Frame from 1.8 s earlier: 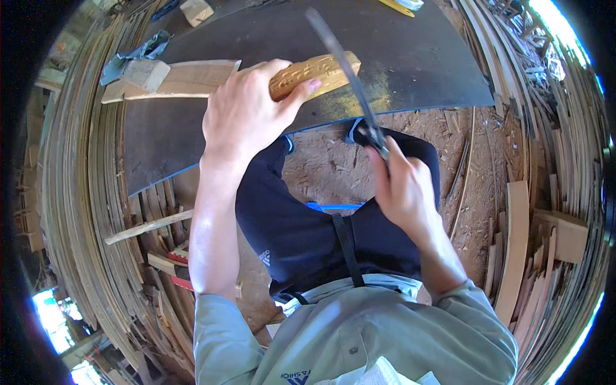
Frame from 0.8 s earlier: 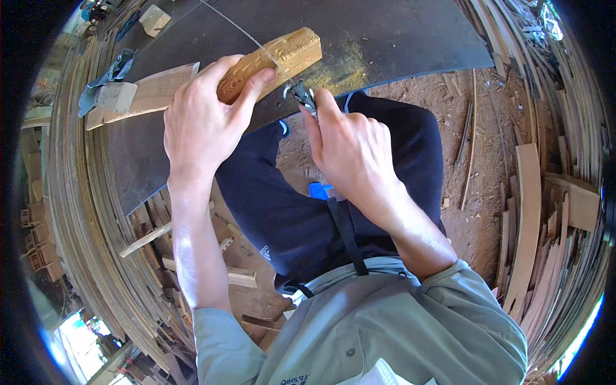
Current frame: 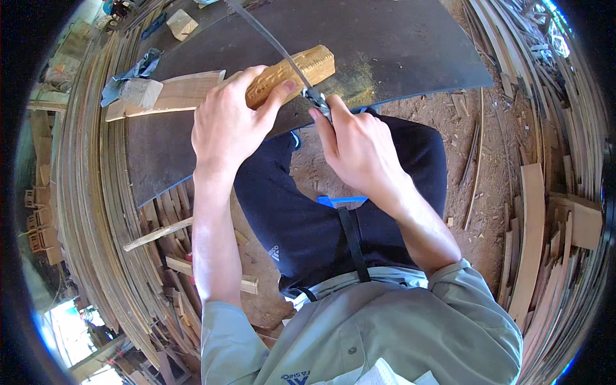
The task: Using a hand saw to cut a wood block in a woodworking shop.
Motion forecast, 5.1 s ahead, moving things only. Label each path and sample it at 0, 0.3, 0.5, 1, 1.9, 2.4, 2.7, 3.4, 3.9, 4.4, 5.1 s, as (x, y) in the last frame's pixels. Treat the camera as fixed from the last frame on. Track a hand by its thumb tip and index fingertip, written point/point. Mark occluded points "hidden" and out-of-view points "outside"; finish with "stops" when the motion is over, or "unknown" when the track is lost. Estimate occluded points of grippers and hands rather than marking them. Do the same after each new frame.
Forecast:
yellowish wood block: (274, 80) (276, 81) (275, 76) (278, 84) (281, 83) (293, 77) (280, 75) (285, 74) (282, 82) (281, 79) (276, 82)
hand saw: (306, 84) (305, 81) (303, 78) (309, 77) (310, 79) (346, 128) (410, 183) (351, 139) (338, 134) (343, 97) (307, 91)
right hand: (314, 117)/(334, 120) (312, 111)/(333, 116) (309, 106)/(332, 113) (320, 112)/(337, 116) (317, 114)/(334, 113) (346, 167)/(358, 165) (405, 221)/(415, 223) (357, 189)/(373, 188) (353, 179)/(369, 176) (349, 134)/(363, 135) (320, 126)/(339, 126)

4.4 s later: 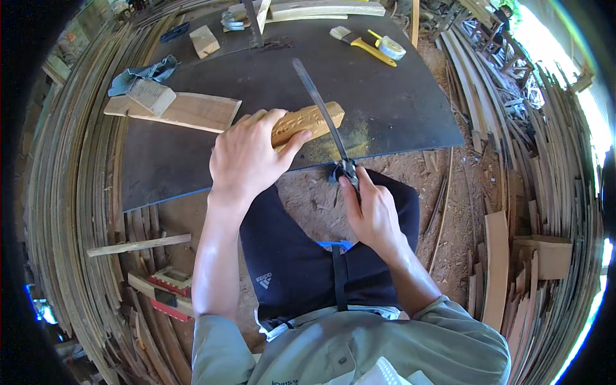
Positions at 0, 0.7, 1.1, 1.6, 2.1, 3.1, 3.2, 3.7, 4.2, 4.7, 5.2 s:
yellowish wood block: (293, 124) (289, 126) (291, 128) (291, 124) (294, 124) (305, 120) (304, 120) (294, 124) stops
hand saw: (341, 149) (312, 140) (309, 139) (346, 212) (319, 134) (323, 130) (323, 134) (362, 179) (316, 132) (315, 130) (309, 131)
right hand: (342, 182)/(352, 184) (319, 172)/(333, 174) (316, 173)/(330, 175) (347, 243)/(354, 242) (321, 168)/(333, 168) (322, 171)/(333, 170) (325, 176)/(334, 176) (361, 216)/(366, 214) (317, 164)/(330, 166) stops

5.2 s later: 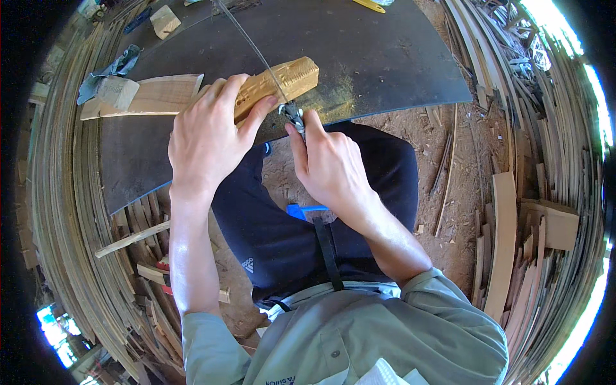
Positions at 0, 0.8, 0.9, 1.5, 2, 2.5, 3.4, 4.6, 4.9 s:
hand saw: (282, 93) (279, 96) (282, 96) (359, 175) (305, 102) (290, 92) (300, 85) (297, 83) (295, 83)
right hand: (289, 131)/(309, 133) (290, 132)/(308, 135) (291, 132)/(309, 135) (350, 214)/(358, 212) (312, 143)/(327, 144) (299, 129)/(316, 132) (299, 121)/(316, 129) (299, 119)/(314, 123) (298, 120)/(313, 123)

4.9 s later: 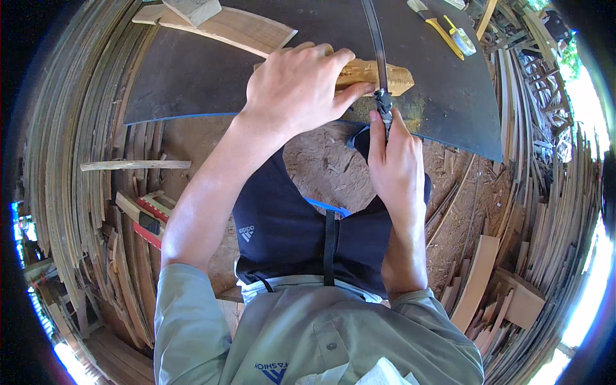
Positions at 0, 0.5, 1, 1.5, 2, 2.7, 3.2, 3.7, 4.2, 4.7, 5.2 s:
yellowish wood block: (357, 73) (358, 73) (359, 77) (366, 73) (342, 86) (349, 76) (342, 72) (352, 69) (361, 74) (375, 66) (351, 66)
hand saw: (382, 82) (384, 86) (382, 165) (418, 144) (403, 96) (427, 104) (431, 136) (443, 121) (421, 117) (406, 102) (404, 90)
left hand: (366, 90)/(339, 57) (367, 91)/(339, 57) (362, 89)/(335, 61) (379, 88)/(341, 65) (386, 94)/(354, 75) (403, 86)/(358, 77) (381, 98)/(349, 63) (360, 91)/(329, 62) (371, 98)/(329, 73) (375, 91)/(339, 68) (366, 85)/(323, 67)
right hand: (372, 115)/(379, 123) (373, 116)/(380, 125) (368, 203)/(372, 200) (398, 181)/(396, 183) (383, 127)/(380, 157) (400, 137)/(398, 143) (423, 170)/(423, 167) (430, 150)/(423, 163) (407, 150)/(409, 149) (386, 139)/(392, 135) (389, 124)/(397, 115)

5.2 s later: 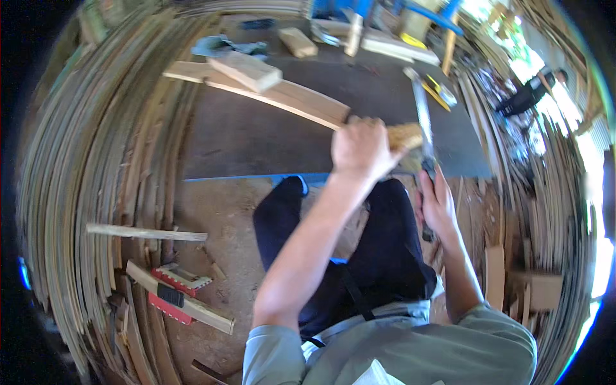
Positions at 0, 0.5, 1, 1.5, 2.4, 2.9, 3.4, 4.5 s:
hand saw: (427, 149) (427, 153) (423, 149) (414, 149) (409, 154) (412, 176) (425, 171) (419, 151)
right hand: (423, 176)/(423, 169) (426, 176)/(430, 175) (422, 173)/(426, 171) (415, 175)/(423, 176) (412, 178)/(417, 177) (414, 200)/(418, 205) (423, 196)/(427, 196) (418, 172)/(422, 176)

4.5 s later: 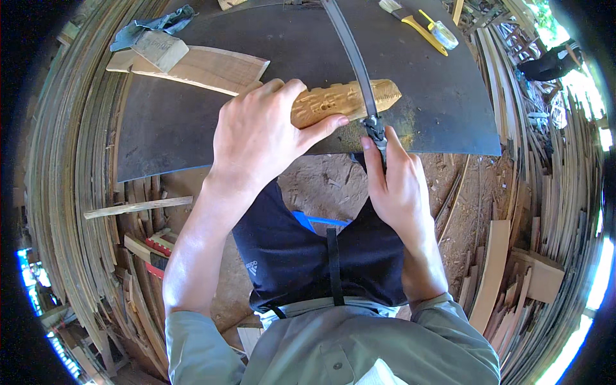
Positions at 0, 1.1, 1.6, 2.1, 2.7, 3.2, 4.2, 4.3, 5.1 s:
hand saw: (371, 109) (363, 108) (368, 139) (385, 133) (366, 106) (365, 109) (367, 106) (369, 106) (345, 111)
right hand: (365, 142)/(376, 146) (360, 143)/(372, 143) (367, 185)/(378, 186) (380, 174)/(388, 168) (363, 138)/(373, 142) (361, 141)/(371, 146) (363, 137)/(370, 144) (363, 136)/(370, 143) (348, 145)/(360, 149)

